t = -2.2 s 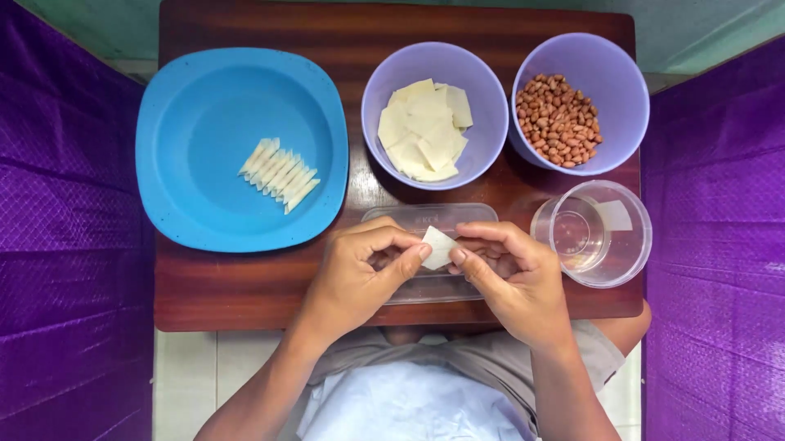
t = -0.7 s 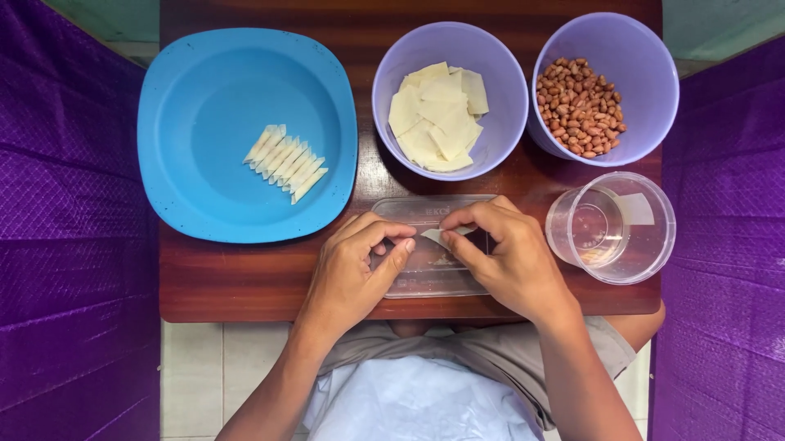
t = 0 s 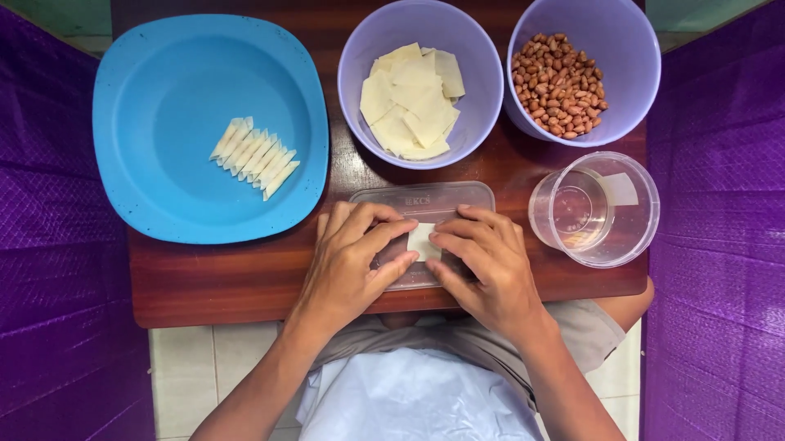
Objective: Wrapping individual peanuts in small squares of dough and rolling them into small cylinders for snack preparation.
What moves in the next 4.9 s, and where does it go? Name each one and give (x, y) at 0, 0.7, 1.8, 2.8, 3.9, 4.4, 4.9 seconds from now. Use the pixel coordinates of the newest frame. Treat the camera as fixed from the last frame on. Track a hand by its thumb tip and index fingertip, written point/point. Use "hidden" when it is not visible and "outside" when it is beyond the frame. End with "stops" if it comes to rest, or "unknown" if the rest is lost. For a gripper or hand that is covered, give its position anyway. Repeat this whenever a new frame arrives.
small pale dough square: (423, 241) (435, 235) (435, 235) (435, 235) (422, 225) (418, 225) (424, 221)
left hand: (415, 255)/(416, 229) (436, 259)/(440, 239) (546, 98)/(559, 90) (422, 255)/(421, 243) (414, 249)/(416, 238) (416, 249)/(418, 234) (417, 250)/(427, 226)
right hand: (430, 259)/(432, 238) (492, 261)/(503, 261) (571, 103)/(562, 89) (451, 249)/(445, 248) (435, 255)/(429, 240) (441, 256)/(431, 225) (442, 249)/(447, 204)

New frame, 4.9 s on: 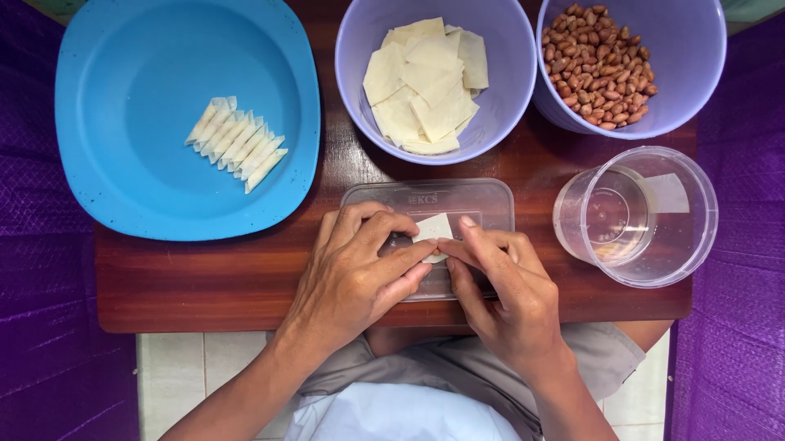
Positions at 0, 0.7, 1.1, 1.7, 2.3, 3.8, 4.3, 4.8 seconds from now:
left hand: (423, 267)/(436, 242) (424, 268)/(426, 250) (426, 267)/(430, 248) (425, 270)/(424, 255) stops
right hand: (452, 267)/(461, 219) (448, 268)/(454, 222) (443, 264)/(451, 212) (442, 275)/(446, 233) (435, 271)/(449, 228) (445, 266)/(456, 226) stops

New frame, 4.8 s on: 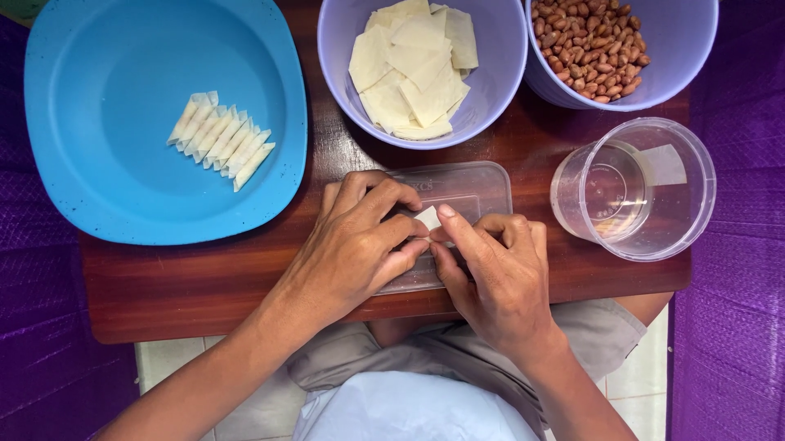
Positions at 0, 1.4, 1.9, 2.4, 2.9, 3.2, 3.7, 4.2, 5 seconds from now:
small pale dough square: (428, 220) (428, 221) (423, 231) (445, 248) (486, 254) (530, 262) (562, 261) stops
left hand: (423, 248)/(418, 238) (422, 242)/(417, 230) (413, 291)/(423, 268) (448, 278)/(460, 275) (485, 272)/(484, 273) (528, 279)/(527, 273) (560, 274)/(554, 281) stops
right hand: (439, 244)/(442, 205) (441, 239)/(445, 202) (442, 235)/(461, 195) (460, 259)/(513, 249) (587, 271)/(664, 249) (698, 239)/(710, 226) (716, 240)/(665, 210) (723, 243)/(670, 215) (689, 309)/(680, 281)

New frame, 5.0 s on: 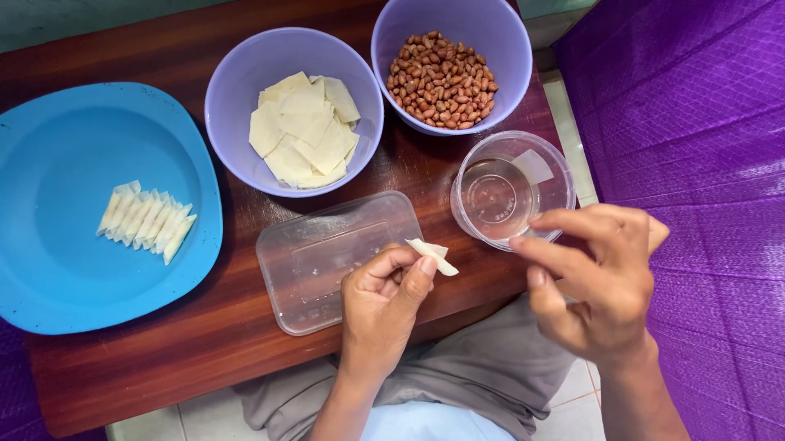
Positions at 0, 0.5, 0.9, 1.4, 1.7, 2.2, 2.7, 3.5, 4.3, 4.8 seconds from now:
small pale dough square: (433, 256) (453, 271) (446, 271) (447, 269) (439, 265) (430, 283) (378, 318) (25, 227) (55, 215) (62, 213)
left hand: (431, 267)/(434, 275) (448, 284)/(454, 284) (442, 283)/(447, 287) (446, 282)/(451, 272) (441, 280)/(442, 270) (445, 301)/(431, 279) (374, 345)/(358, 290) outside (35, 239)/(3, 216) (24, 240)/outside
right hand: (527, 267)/(512, 247) (506, 278)/(474, 272) (513, 273)/(486, 266) (494, 288)/(498, 230) (473, 295)/(499, 240) (456, 303)/(495, 229) (391, 330)/(382, 222) (38, 212)/outside (50, 197)/outside (20, 181)/outside

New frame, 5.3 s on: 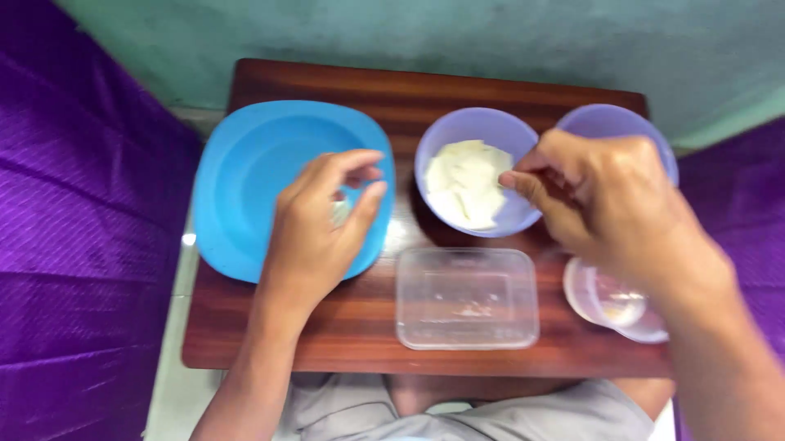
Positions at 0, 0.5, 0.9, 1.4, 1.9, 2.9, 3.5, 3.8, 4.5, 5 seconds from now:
small pale dough square: hidden hidden (474, 175) (499, 181) (506, 178) (498, 180) (509, 169) (505, 172) (501, 180) (501, 187)
left hand: (380, 195)/(374, 159) (459, 172)/(464, 159) (465, 191)/(479, 156) (497, 186)/(499, 142) (497, 179)/(494, 176) (505, 192)/(503, 184) (495, 190)/(505, 147) (494, 174)/(509, 136) (498, 192)/(502, 132) (499, 195)/(512, 138)
right hand: (514, 185)/(532, 192) (569, 170)/(571, 118) (556, 174)/(564, 124) (508, 197)/(565, 133) (545, 180)/(582, 132) (517, 188)/(560, 143) (516, 192)/(562, 149) (507, 196)/(555, 146) (516, 183)/(555, 135) (522, 183)/(550, 142)

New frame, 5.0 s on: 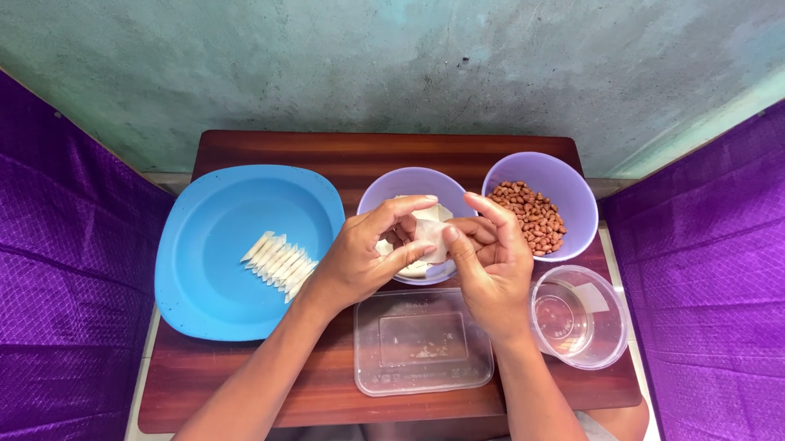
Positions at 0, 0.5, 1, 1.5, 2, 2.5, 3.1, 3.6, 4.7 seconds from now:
small pale dough square: (430, 239) (440, 274) (437, 333) (428, 325) (425, 329) (427, 329) stops
left hand: (428, 247)/(432, 194) (407, 281)/(419, 234) (422, 337)/(429, 300) (414, 328)/(421, 301) (416, 354)/(416, 326) (417, 357)/(420, 336) (448, 336)/(457, 319) (497, 221)/(508, 213) (495, 233)/(508, 219)
right hand: (451, 233)/(471, 193) (463, 285)/(487, 235) (445, 335)/(440, 294) (448, 328)/(447, 288) (446, 341)/(443, 318) (446, 342)/(443, 319) (519, 333)/(506, 302) (506, 221)/(499, 199) (540, 210)/(528, 206)

